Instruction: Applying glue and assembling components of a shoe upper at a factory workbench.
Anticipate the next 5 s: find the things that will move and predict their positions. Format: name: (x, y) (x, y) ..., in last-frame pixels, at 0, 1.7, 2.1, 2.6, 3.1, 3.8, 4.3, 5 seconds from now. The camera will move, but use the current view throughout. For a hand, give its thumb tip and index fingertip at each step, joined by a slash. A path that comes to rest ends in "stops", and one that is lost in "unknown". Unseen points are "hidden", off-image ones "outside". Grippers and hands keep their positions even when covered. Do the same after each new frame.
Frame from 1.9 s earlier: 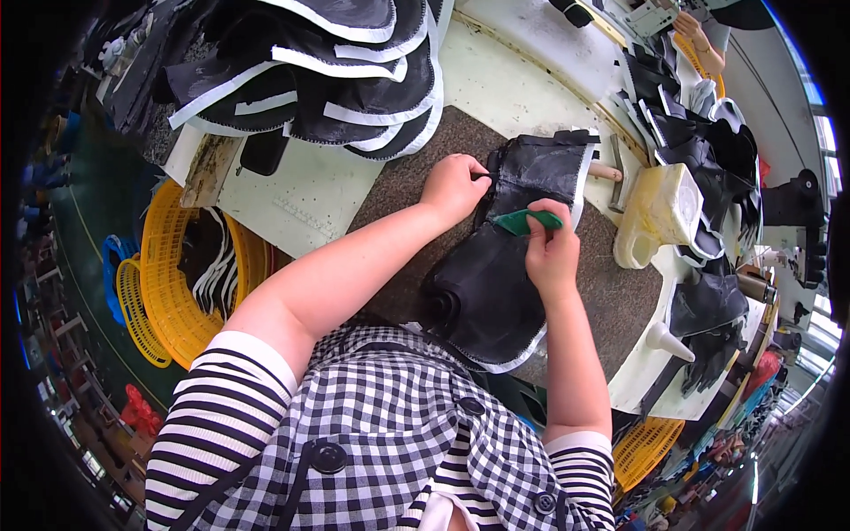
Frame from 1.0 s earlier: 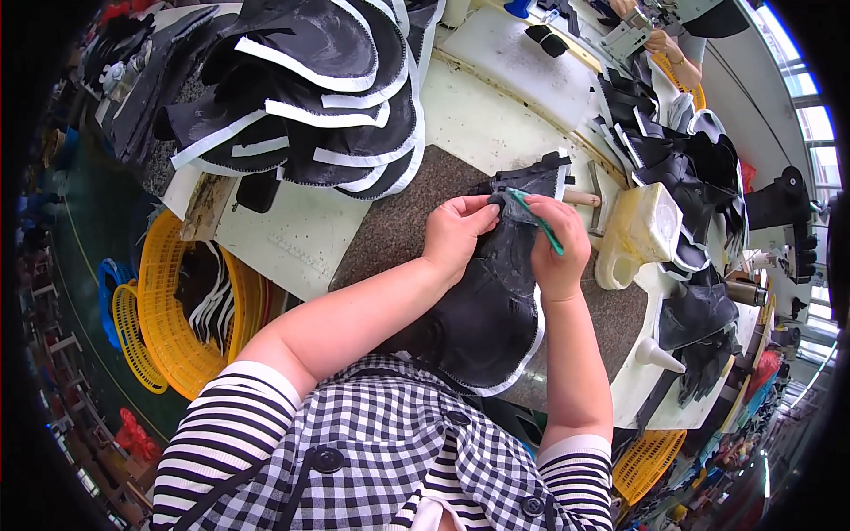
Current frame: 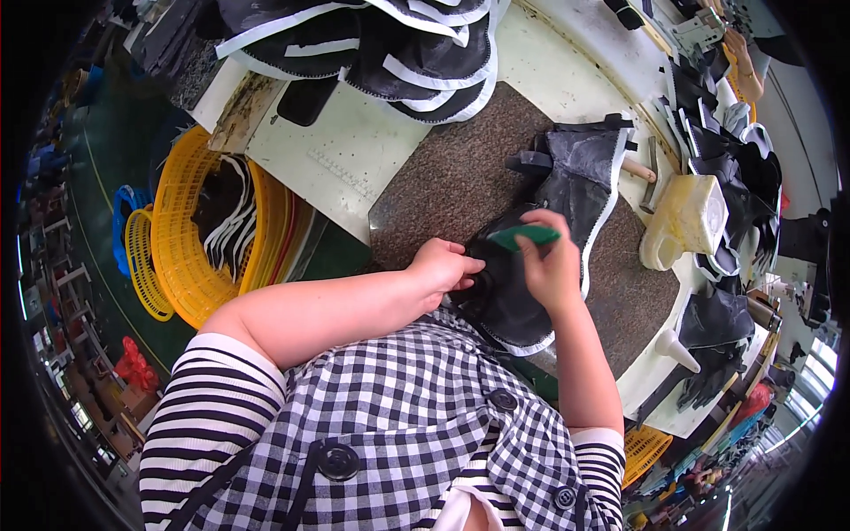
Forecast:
green glue brush: (523, 236) (552, 256) (549, 244) (621, 283) (515, 321) (562, 320) (515, 347) (562, 247)
black shoe upper with white trim: (542, 226) (550, 236) (543, 237) (546, 244) (546, 244) (543, 245) (549, 238) (550, 223)
left hand: (482, 259)/(467, 251) (481, 257)/(476, 243) (483, 257)/(489, 246) (484, 243)/(487, 232) (479, 276)/(490, 214) (477, 273)/(481, 245) (478, 272)/(480, 255) (477, 274)/(490, 248)
right hand: (522, 241)/(527, 221) (569, 252)/(580, 240) (543, 254)/(546, 242) (631, 282)/(636, 270) (510, 323)/(521, 320) (553, 323)/(559, 317) (523, 340)/(525, 336) (572, 238)/(578, 234)

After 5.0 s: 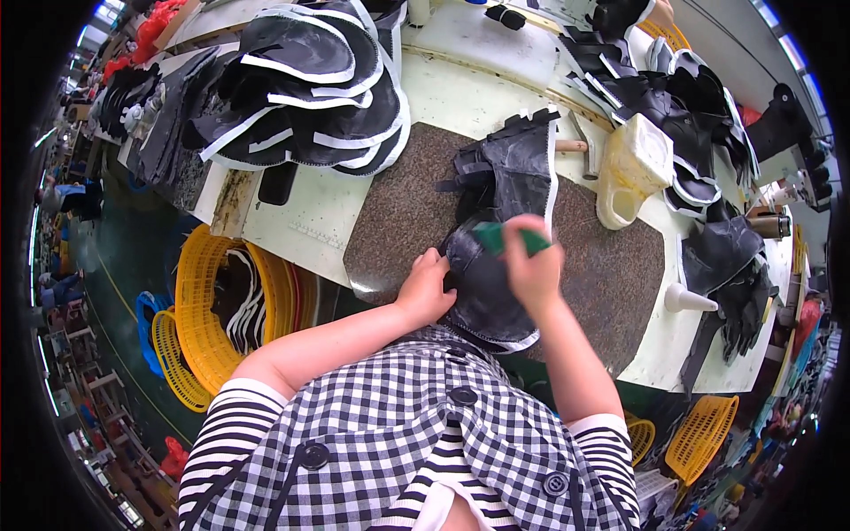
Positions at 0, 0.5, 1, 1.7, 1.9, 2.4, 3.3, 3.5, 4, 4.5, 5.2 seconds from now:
green glue brush: (507, 238) (598, 195) (626, 257) (653, 225) (610, 219) (604, 167) (623, 282) (623, 288) (611, 282) (616, 222) (624, 230)
black shoe upper with white trim: (502, 226) (509, 228) outside (336, 50) stops
left hand: (450, 291)/(456, 265) (482, 269)/(482, 261) outside (411, 169)/(400, 117) (465, 188)/(468, 157) (491, 201)/(500, 180) (545, 201)/(561, 170) (563, 219)/(561, 168) (545, 273)/(541, 206) (542, 261)/(553, 208) (508, 190)/(503, 150)
right hand: (513, 227)/(517, 221) (607, 187)/(608, 183) (641, 249)/(642, 245) (655, 219)/(660, 216) (623, 210)/(628, 206) (616, 167)/(619, 161) (635, 291)/(638, 283) (634, 297)/(637, 289) (625, 288)/(628, 280) (628, 225)/(636, 221) (637, 219)/(645, 218)

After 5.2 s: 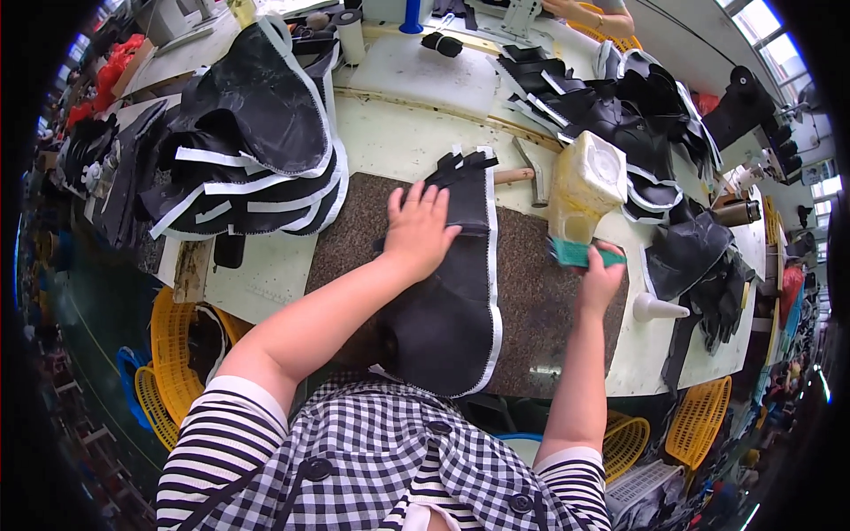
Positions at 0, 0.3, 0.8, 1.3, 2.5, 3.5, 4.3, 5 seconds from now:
green glue brush: (583, 255) (517, 190) (475, 209) (485, 266) (516, 241) (499, 268) (479, 371) (446, 384)
left hand: (458, 230)/(449, 190) (440, 235)/(435, 202) (438, 234)/(433, 203) (438, 233)/(433, 215) (439, 231)/(435, 216) (411, 331)/(442, 292) (417, 327)/(445, 291) (410, 322)/(443, 303)
right hand: (596, 242)/(604, 239) (518, 182)/(528, 177) (478, 207)/(477, 196) (493, 258)/(486, 249) (512, 238)/(519, 231) (511, 259)/(510, 249) (479, 373)/(484, 367) (457, 389)/(457, 387)

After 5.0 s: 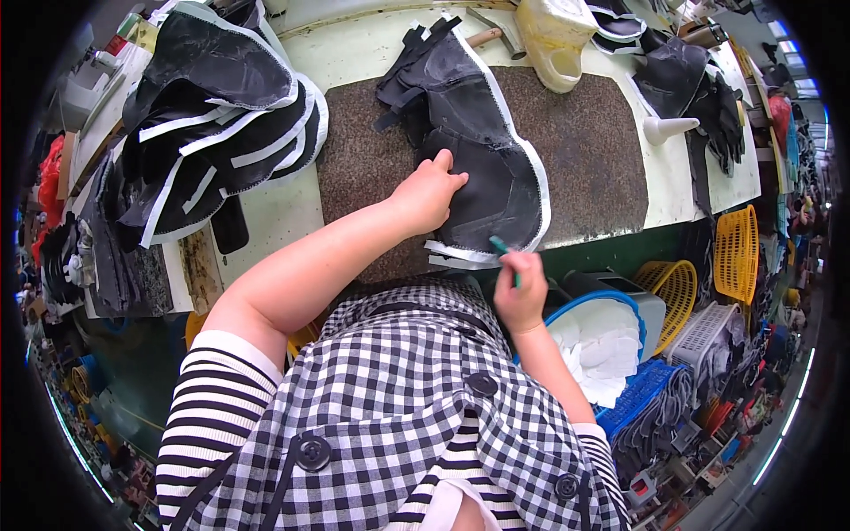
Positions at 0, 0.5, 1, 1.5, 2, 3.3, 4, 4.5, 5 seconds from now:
green glue brush: (505, 255) (517, 259) (532, 191) (568, 95) (597, 86) (448, 95) (449, 151) (435, 174) (449, 177)
black shoe upper with white trim: (475, 146) (476, 142) (468, 145) (475, 144) (471, 134) (462, 147) (458, 134) (460, 134) (468, 136)
left hand: (441, 210)/(464, 178) (438, 206)/(461, 178) (439, 212)/(461, 180) (436, 212)/(458, 180) (451, 184)/(452, 160) (408, 111)/(400, 115) (444, 208)/(449, 232) (447, 215)/(443, 214) (446, 215)/(443, 215)
right hand: (517, 257)/(518, 252) (515, 271)/(509, 256) (537, 179)/(531, 168) (576, 90)/(577, 81) (602, 73)/(604, 69) (448, 84)/(445, 76) (455, 143)/(449, 133) (439, 166)/(429, 163) (466, 178)/(449, 175)

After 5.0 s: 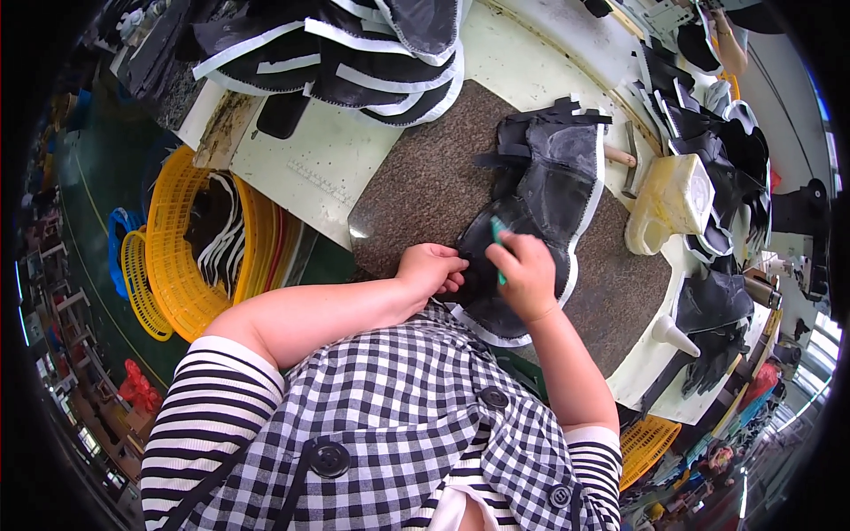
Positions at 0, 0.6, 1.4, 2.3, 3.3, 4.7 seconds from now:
green glue brush: (498, 243) (585, 214) (646, 229) (641, 269) (637, 292) (611, 149)
black shoe upper with white trim: (538, 219) (538, 225) (547, 220) (539, 219) outside outside
left hand: (466, 261)/(462, 258) (476, 194)/(469, 183) (565, 163)/(567, 154) (516, 198)/(510, 180) outside (524, 207)/(538, 161)
right hand: (509, 254)/(501, 243) (583, 214)/(589, 207) (648, 228)/(663, 223) (647, 266)/(656, 264) (650, 303)/(652, 294) (609, 145)/(620, 141)

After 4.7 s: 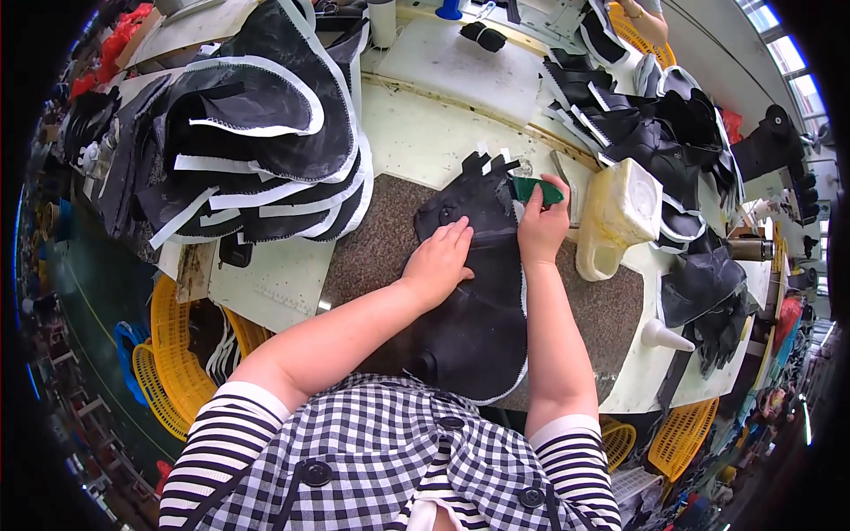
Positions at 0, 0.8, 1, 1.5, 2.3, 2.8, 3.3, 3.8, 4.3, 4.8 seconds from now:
green glue brush: (535, 191) (504, 245) (523, 280) (584, 291) (517, 210) (528, 265) (617, 258) (520, 282) (526, 305) (474, 397)
left hand: (468, 275)/(468, 228) (464, 278)/(459, 223) (460, 279)/(460, 223) (455, 276)/(458, 220) (456, 276)/(460, 221) (456, 274)/(460, 218) (451, 358)/(464, 316) (431, 350)/(466, 329) (440, 347)/(476, 329) (427, 335)/(473, 330)
right hand: (532, 188)/(543, 179) (512, 245)/(501, 237) (528, 271)/(523, 263) (586, 294)/(591, 288) (521, 208)/(525, 196) (534, 263)/(534, 256) (623, 256)/(631, 249) (531, 274)/(532, 263) (538, 303)/(541, 295) (481, 392)/(488, 391)

